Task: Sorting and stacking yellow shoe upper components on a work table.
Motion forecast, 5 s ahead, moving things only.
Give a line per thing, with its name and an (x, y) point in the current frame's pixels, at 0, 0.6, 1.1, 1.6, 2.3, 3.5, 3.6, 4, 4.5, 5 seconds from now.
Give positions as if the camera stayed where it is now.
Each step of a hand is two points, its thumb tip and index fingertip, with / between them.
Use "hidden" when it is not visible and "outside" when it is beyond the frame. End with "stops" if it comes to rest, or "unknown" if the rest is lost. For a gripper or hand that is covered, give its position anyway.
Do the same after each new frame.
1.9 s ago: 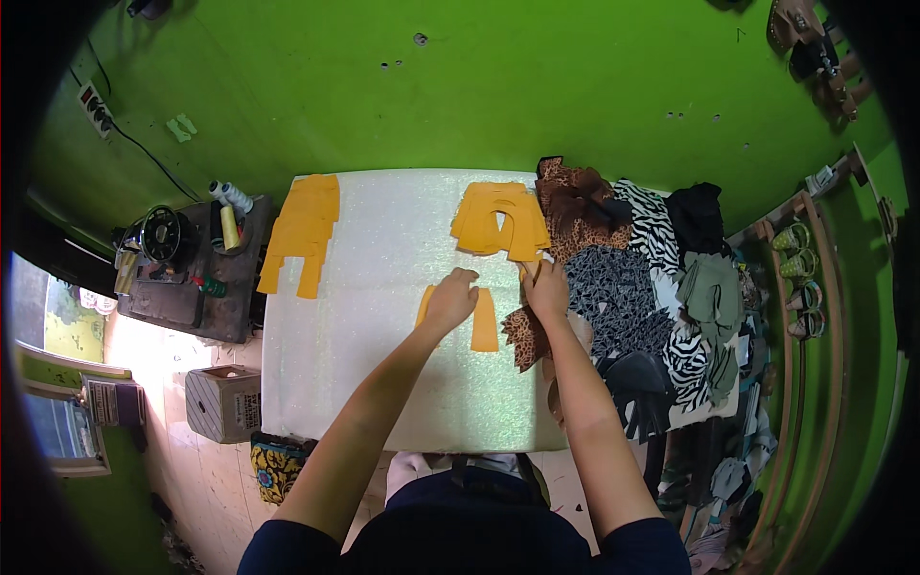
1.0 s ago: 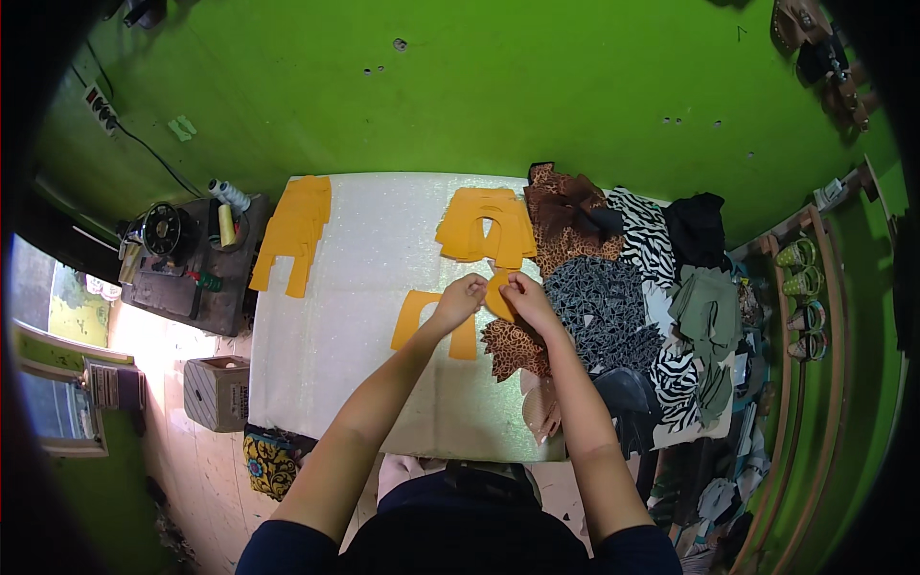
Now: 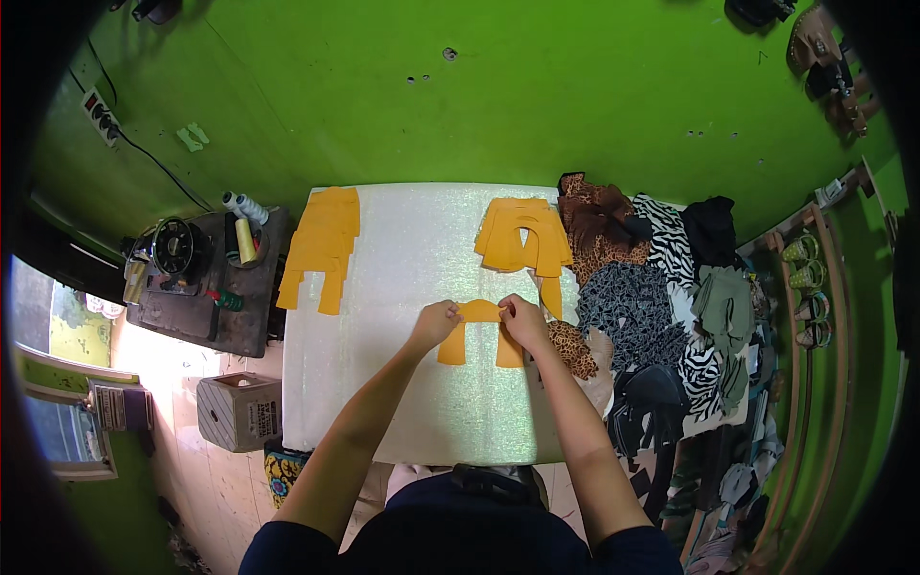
yellow U-shaped shoe upper: (457, 333) (457, 333) (457, 333) (497, 320) (371, 316) (309, 281) stops
small curved yellow heel piece: (480, 310) (480, 311) (480, 310) (481, 310) (394, 302) (319, 275) stops
left hand: (462, 316)/(457, 312) (464, 318)/(456, 306) (461, 317)/(450, 301) (460, 317)/(454, 309) (379, 308)/(373, 298) (311, 285)/(307, 275) (309, 284)/(304, 271) (329, 300)/(325, 275) (348, 296)/(347, 274) (479, 281)/(489, 265)
right hand: (502, 313)/(504, 306) (505, 314)/(504, 311) (504, 314)/(508, 304) (502, 313)/(508, 305) (424, 303)/(431, 299) (348, 288)/(352, 275) (344, 287)/(350, 272) (333, 301)/(343, 274) (351, 296)/(355, 271) (513, 278)/(517, 265)

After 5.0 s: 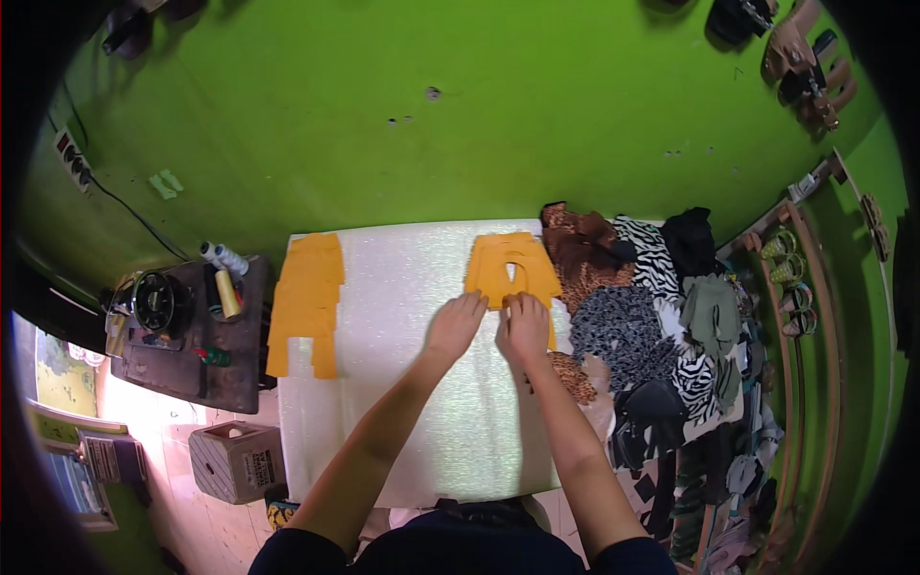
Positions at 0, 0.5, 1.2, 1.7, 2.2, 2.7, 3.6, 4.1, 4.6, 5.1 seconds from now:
yellow U-shaped shoe upper: (512, 254) (512, 255) (482, 339) (479, 345) (479, 345) (479, 345) (479, 345) (477, 348) (415, 352) (291, 365)
small curved yellow heel piece: (552, 336) (552, 336) (552, 336) (546, 314) (518, 329) (482, 341) (478, 333) (477, 335) (428, 334) (309, 348)
left hand: (472, 320)/(480, 303) (481, 307)/(483, 290) (470, 386)/(463, 371) (523, 355)/(512, 338) (509, 342)/(508, 327) (460, 346)/(455, 344) (455, 343)/(444, 327) (452, 341)/(449, 335) (404, 339)/(394, 327) (302, 354)/(290, 337)
right hand: (506, 314)/(509, 300) (528, 304)/(530, 284) (489, 377)/(489, 357) (544, 323)/(549, 318) (522, 329)/(521, 317) (500, 336)/(500, 329) (496, 339)/(505, 323) (495, 339)/(506, 335) (451, 331)/(463, 333) (339, 344)/(351, 342)

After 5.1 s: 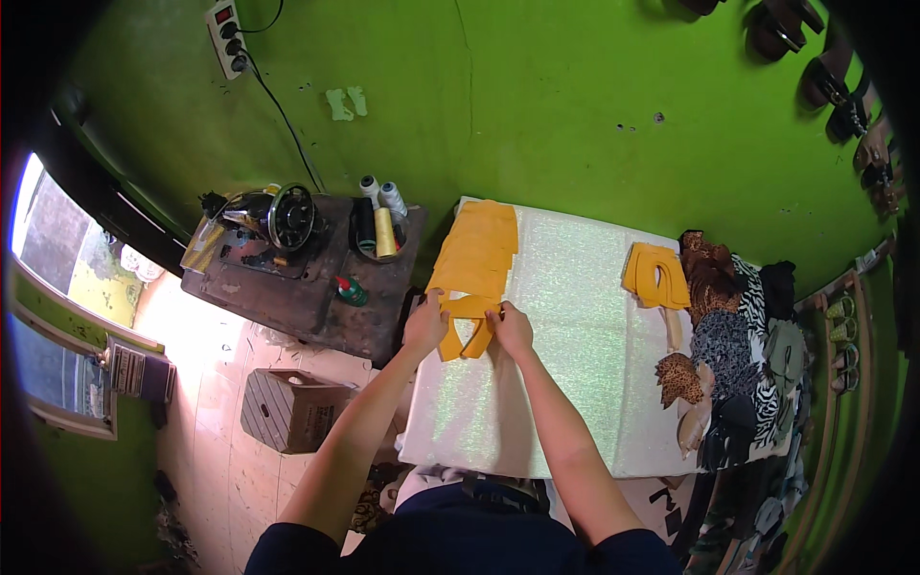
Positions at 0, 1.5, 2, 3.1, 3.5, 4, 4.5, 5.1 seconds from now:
yellow U-shaped shoe upper: (657, 260) (657, 260) (657, 260) (657, 260) (665, 261) (701, 263) (659, 334) (665, 348)
left hand: (448, 313)/(439, 293) (464, 326)/(462, 305) (548, 320)/(553, 309) (636, 308)/(631, 290) (634, 299)/(628, 293) (649, 292)/(648, 286) (607, 371)/(604, 360) (648, 339)/(640, 334)
right hand: (491, 311)/(500, 312) (474, 328)/(482, 308) (559, 330)/(563, 305) (672, 305)/(671, 295) (673, 302)/(672, 296) (688, 299)/(690, 296) (622, 367)/(628, 363) (654, 335)/(662, 328)

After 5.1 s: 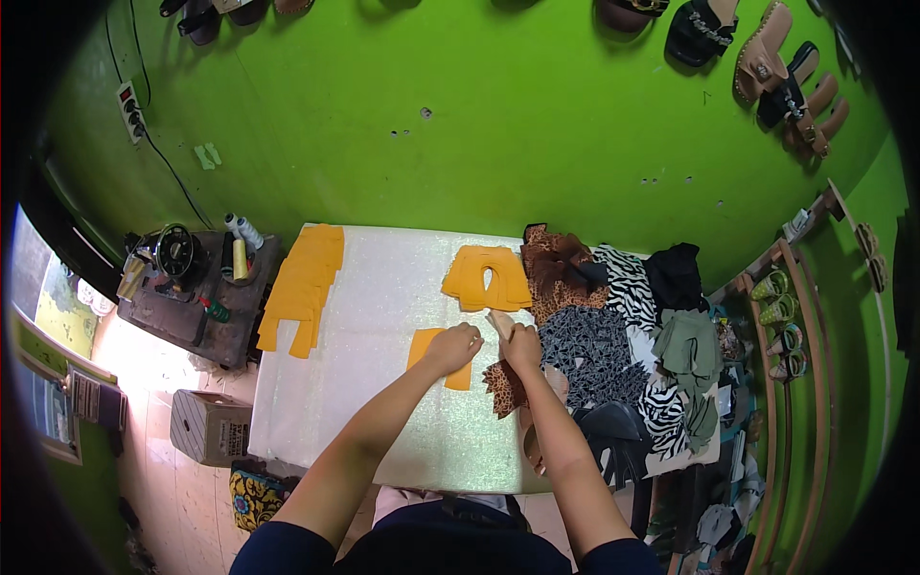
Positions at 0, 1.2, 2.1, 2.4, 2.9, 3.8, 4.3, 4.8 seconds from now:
yellow U-shaped shoe upper: (430, 336) (430, 336) (430, 336) (429, 336) (285, 331) (273, 322) (284, 323) (284, 323)
small curved yellow heel piece: (502, 323) (439, 339) (442, 337) (434, 336) (316, 324) (287, 318) stops
left hand: (481, 343)/(476, 339) (430, 341)/(426, 331) (427, 343)/(419, 332) (419, 344)/(411, 340) (314, 332)/(306, 319) (289, 330)/(283, 320) (310, 350)/(305, 323) (349, 337)/(338, 311)
right hand: (504, 340)/(516, 332) (457, 342)/(460, 340) (463, 341)/(466, 333) (456, 335)/(456, 332) (348, 328)/(350, 317) (321, 328)/(325, 319) (315, 348)/(320, 324) (357, 339)/(358, 317)

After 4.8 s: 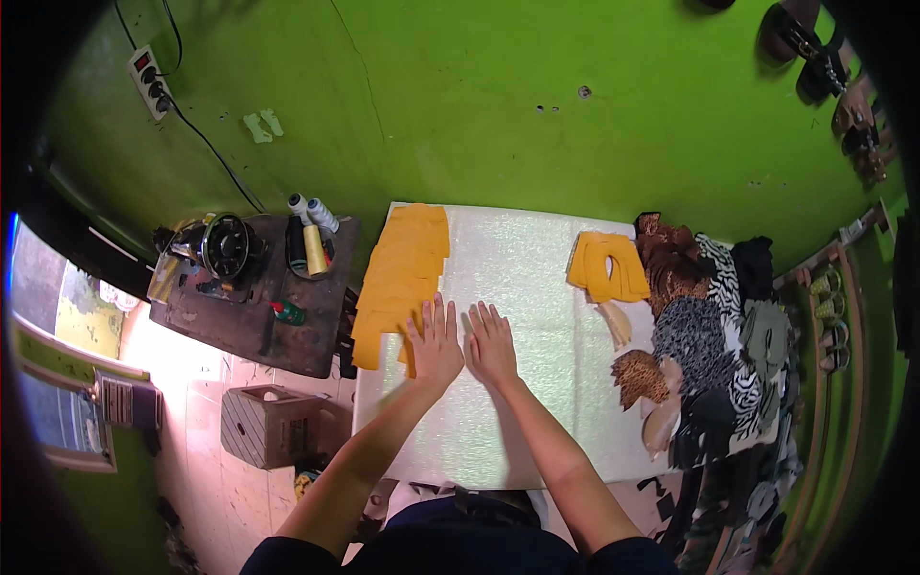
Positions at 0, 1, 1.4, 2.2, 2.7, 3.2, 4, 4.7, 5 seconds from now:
yellow U-shaped shoe upper: (609, 249) (609, 249) (609, 249) (609, 249) (609, 249) (609, 249) (642, 254) (642, 361) (710, 386)
left hand: (462, 336)/(448, 306) (387, 338)/(375, 315) (386, 332)/(377, 311) (453, 320)/(450, 297) (590, 294)/(589, 277) (587, 296)/(586, 276) (575, 283)/(577, 274) (543, 375)/(535, 366) (567, 353)/(555, 347)
right hand: (472, 337)/(471, 312) (422, 328)/(427, 309) (419, 321)/(422, 314) (455, 313)/(454, 290) (610, 288)/(615, 276) (617, 295)/(621, 277) (616, 287)/(618, 261) (567, 367)/(583, 343) (601, 327)/(614, 317)

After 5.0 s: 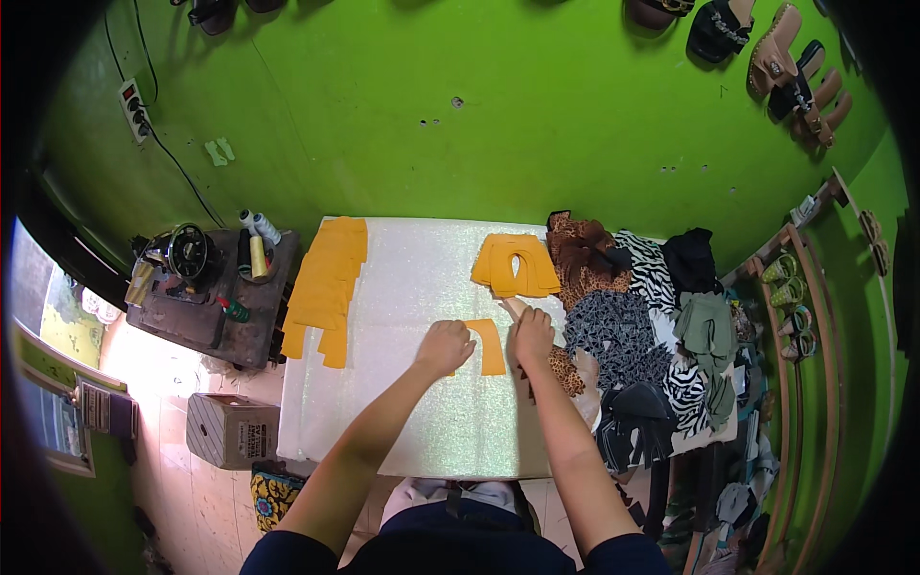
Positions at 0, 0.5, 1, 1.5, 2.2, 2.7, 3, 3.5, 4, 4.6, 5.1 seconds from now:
yellow U-shaped shoe upper: (483, 329) (483, 329) (483, 329) (483, 329) (483, 329) (404, 328) (296, 339) (289, 337) (309, 337) stops
small curved yellow heel piece: (516, 306) (532, 310) (472, 325) (461, 328) (463, 330) (432, 326) (337, 326) (314, 331) stops
left hand: (472, 347)/(462, 343) (504, 333)/(499, 335) (458, 328)/(457, 321) (445, 335)/(445, 326) (442, 341)/(445, 331) (418, 331)/(417, 318) (333, 329)/(330, 310) (311, 338)/(308, 323) (324, 354)/(323, 331) (371, 339)/(370, 321) (489, 297)/(487, 289)
right hand: (512, 324)/(526, 314) (535, 315)/(538, 310) (483, 326)/(485, 325) (474, 332)/(480, 328) (475, 338)/(484, 331) (447, 330)/(462, 328) (361, 335)/(380, 338) (338, 339)/(355, 337) (331, 356)/(336, 330) (386, 336)/(382, 321) (547, 289)/(546, 281)

